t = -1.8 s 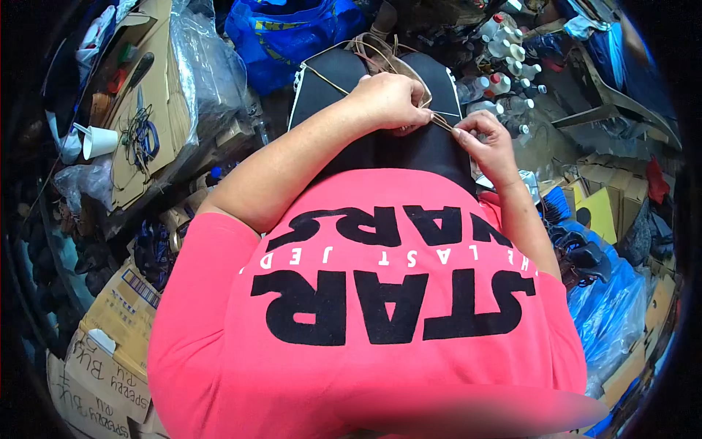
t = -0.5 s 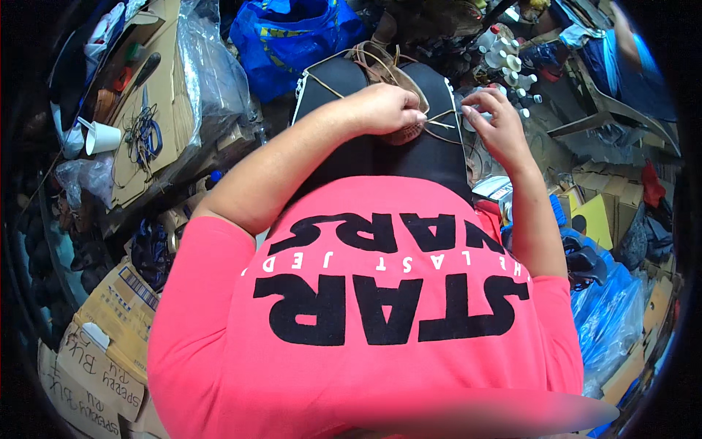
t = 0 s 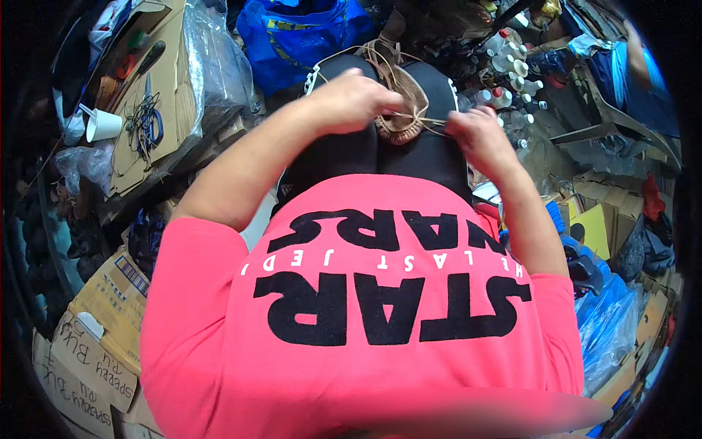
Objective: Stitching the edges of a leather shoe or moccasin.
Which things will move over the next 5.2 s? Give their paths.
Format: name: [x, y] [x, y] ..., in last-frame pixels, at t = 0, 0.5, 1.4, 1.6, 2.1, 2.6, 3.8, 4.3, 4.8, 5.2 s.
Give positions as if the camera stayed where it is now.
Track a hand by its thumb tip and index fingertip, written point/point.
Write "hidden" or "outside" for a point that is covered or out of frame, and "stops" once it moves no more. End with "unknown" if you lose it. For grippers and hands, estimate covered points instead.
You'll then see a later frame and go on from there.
brown leather moccasin: [401, 97] [397, 121] [401, 120] [401, 117] [401, 114] [403, 116] [397, 101] [397, 101] [403, 122] [403, 121]
tan stitching thread with needles: [426, 120] [435, 124] [433, 119] [434, 116] [426, 118] [426, 126] [433, 121] [432, 122] [434, 123] [443, 129]
left hand: [379, 111]/[380, 110] [417, 74]/[420, 98] [410, 110]/[420, 96] [417, 113]/[418, 103] [416, 114]/[417, 112] [410, 122]/[422, 119] [319, 27]/[323, 63] [310, 23]/[316, 35] [430, 117]/[421, 105] [431, 116]/[420, 104]
right hand: [457, 132]/[452, 129] [542, 70]/[529, 74] [455, 121]/[450, 110] [441, 118]/[438, 108] [432, 127]/[431, 118] [442, 131]/[431, 124] [503, 162]/[502, 164] [541, 145]/[539, 137] [438, 132]/[452, 133] [471, 156]/[489, 168]

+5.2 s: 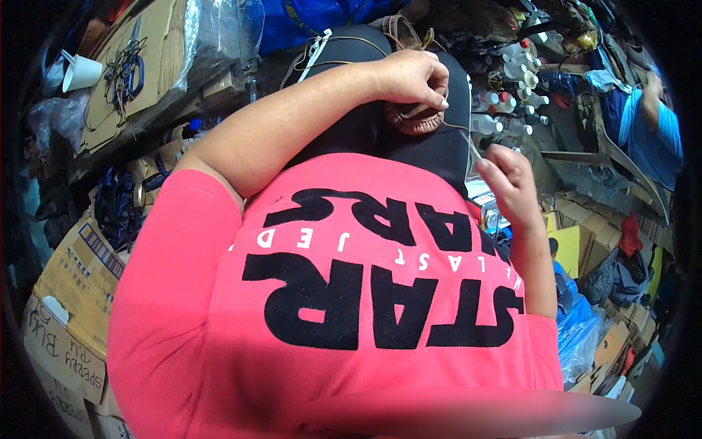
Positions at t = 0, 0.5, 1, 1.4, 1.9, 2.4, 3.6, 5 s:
brown leather moccasin: [415, 110] [413, 103] [412, 101] [413, 102] [413, 103] [411, 101] [419, 83] [420, 84]
tan stitching thread with needles: [454, 127] [448, 121] [445, 120] [441, 114] [444, 114] [433, 108] [427, 116] [429, 112]
left hand: [442, 109]/[432, 95] [434, 103]/[439, 102] [430, 101]/[438, 102] [429, 103]/[437, 103] [425, 110]/[439, 108] [421, 108]/[434, 102] [405, 110]/[410, 107] [409, 104]/[417, 103]
right hand: [478, 162]/[492, 178] [469, 135]/[459, 118] [462, 136]/[454, 120] [461, 130]/[449, 114] [459, 122]/[447, 113] [443, 118]/[440, 109] [448, 140]/[438, 120] [455, 127]/[439, 112]

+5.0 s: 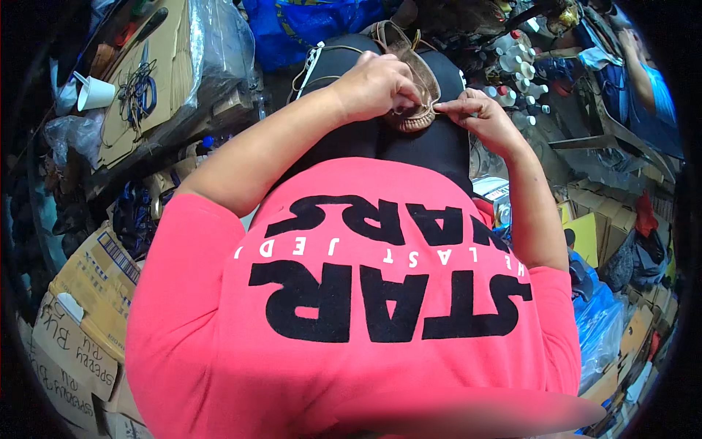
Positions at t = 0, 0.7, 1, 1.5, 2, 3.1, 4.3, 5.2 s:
brown leather moccasin: [415, 81] [413, 80] [416, 81] [416, 77] [419, 80] [415, 69] [412, 84] [411, 62]
tan stitching thread with needles: [428, 109] [428, 108] [430, 104] [430, 106] [428, 111] [455, 113] [426, 107] [446, 92]
left hand: [408, 103]/[415, 100] [401, 109]/[407, 104] [405, 99]/[410, 92] [406, 101]/[409, 95] [405, 102]/[410, 100] [434, 111]/[416, 103] [348, 86]/[343, 85] [435, 98]/[425, 93]
right hand: [455, 121]/[438, 108] [443, 126]/[435, 106] [445, 109]/[436, 97] [439, 119]/[433, 103] [436, 116]/[437, 110] [482, 112]/[481, 115] [460, 119]/[459, 118] [459, 125]/[454, 124]

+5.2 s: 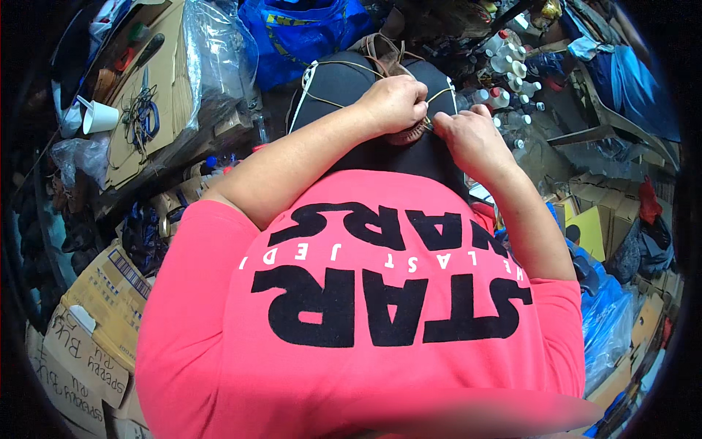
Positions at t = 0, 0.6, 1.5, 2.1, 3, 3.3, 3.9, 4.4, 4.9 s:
brown leather moccasin: [398, 75] [393, 73] [393, 96] [393, 96] [403, 109] [402, 112] [405, 116] [407, 102] [398, 98]
tan stitching thread with needles: [434, 101] [435, 100] [416, 114] [417, 118] [427, 117] [426, 119] [424, 127] [421, 119] [435, 118]
left hand: [425, 108]/[415, 103] [425, 107]/[417, 104] [367, 81]/[389, 91] [139, 76]/[140, 67] [418, 114]/[412, 108] [414, 115]/[417, 111] [402, 124]/[421, 120] [405, 109]/[411, 85] [296, 25]/[322, 53]
right hand: [449, 132]/[444, 131] [443, 126]/[432, 119] [561, 91]/[541, 93] [533, 156]/[533, 151] [442, 118]/[437, 111] [436, 123]/[430, 114] [445, 130]/[431, 125] [436, 122]/[434, 120] [517, 146]/[512, 144]

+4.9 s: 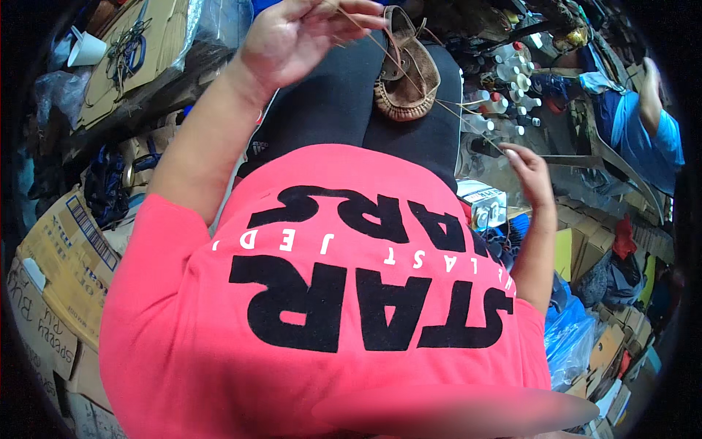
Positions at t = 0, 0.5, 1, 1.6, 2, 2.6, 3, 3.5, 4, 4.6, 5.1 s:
brown leather moccasin: [407, 75] [407, 75] [400, 65] [398, 47] [406, 52] [388, 42] [379, 52] [375, 51] [376, 79] [373, 79] [383, 82]
tan stitching thread with needles: [439, 102] [421, 95] [389, 79] [350, 68] [364, 72] [392, 83] [385, 86] [412, 96] [415, 98] [407, 90] [413, 88]
left hand: outside/[340, 5] outside/[267, 7] [383, 30]/[364, 16] [352, 9]/outside [364, 33]/[355, 9] [372, 71]/[369, 42] [383, 123]/[383, 101] [382, 112]/[380, 95] [397, 77]/[398, 71] [393, 80]/[403, 78] [395, 84]/[413, 81]
right hand: [511, 151]/[506, 148] [546, 155]/[541, 149] [419, 97]/[426, 84] [415, 95]/[415, 108] [414, 97]/[416, 112] [401, 83]/[413, 92] [403, 85]/[412, 78] [454, 104]/[461, 108] [428, 95]/[426, 90] [418, 96]/[414, 86] [424, 93]/[420, 86]

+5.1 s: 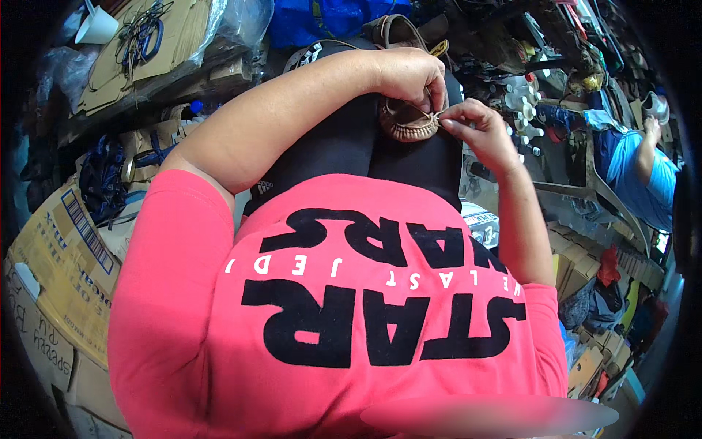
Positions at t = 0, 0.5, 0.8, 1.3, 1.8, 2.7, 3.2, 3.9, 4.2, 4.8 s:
brown leather moccasin: [410, 110] [410, 84] [411, 84] [411, 85] [416, 82] [411, 77] [410, 78] [412, 72] stops
tan stitching thread with needles: [434, 117] [416, 114] [420, 116] [422, 119] [423, 118] [422, 118] [432, 122] [439, 130] stops
left hand: [418, 111]/[435, 110] [376, 107]/[399, 101] [393, 108]/[406, 104] [395, 107]/[408, 106] [407, 108]/[414, 108] [408, 120]/[410, 111] [393, 108]/[394, 104] [428, 130]/[403, 116] [425, 133]/[403, 118] [421, 139]/[404, 118]
right hand: [445, 124]/[442, 116] [445, 140]/[436, 123] [452, 144]/[435, 123] [450, 130]/[433, 118] [442, 132]/[428, 115] [427, 126]/[427, 120] [440, 128]/[446, 126] [444, 146]/[448, 142] [477, 140]/[476, 140] [472, 136]/[470, 133]

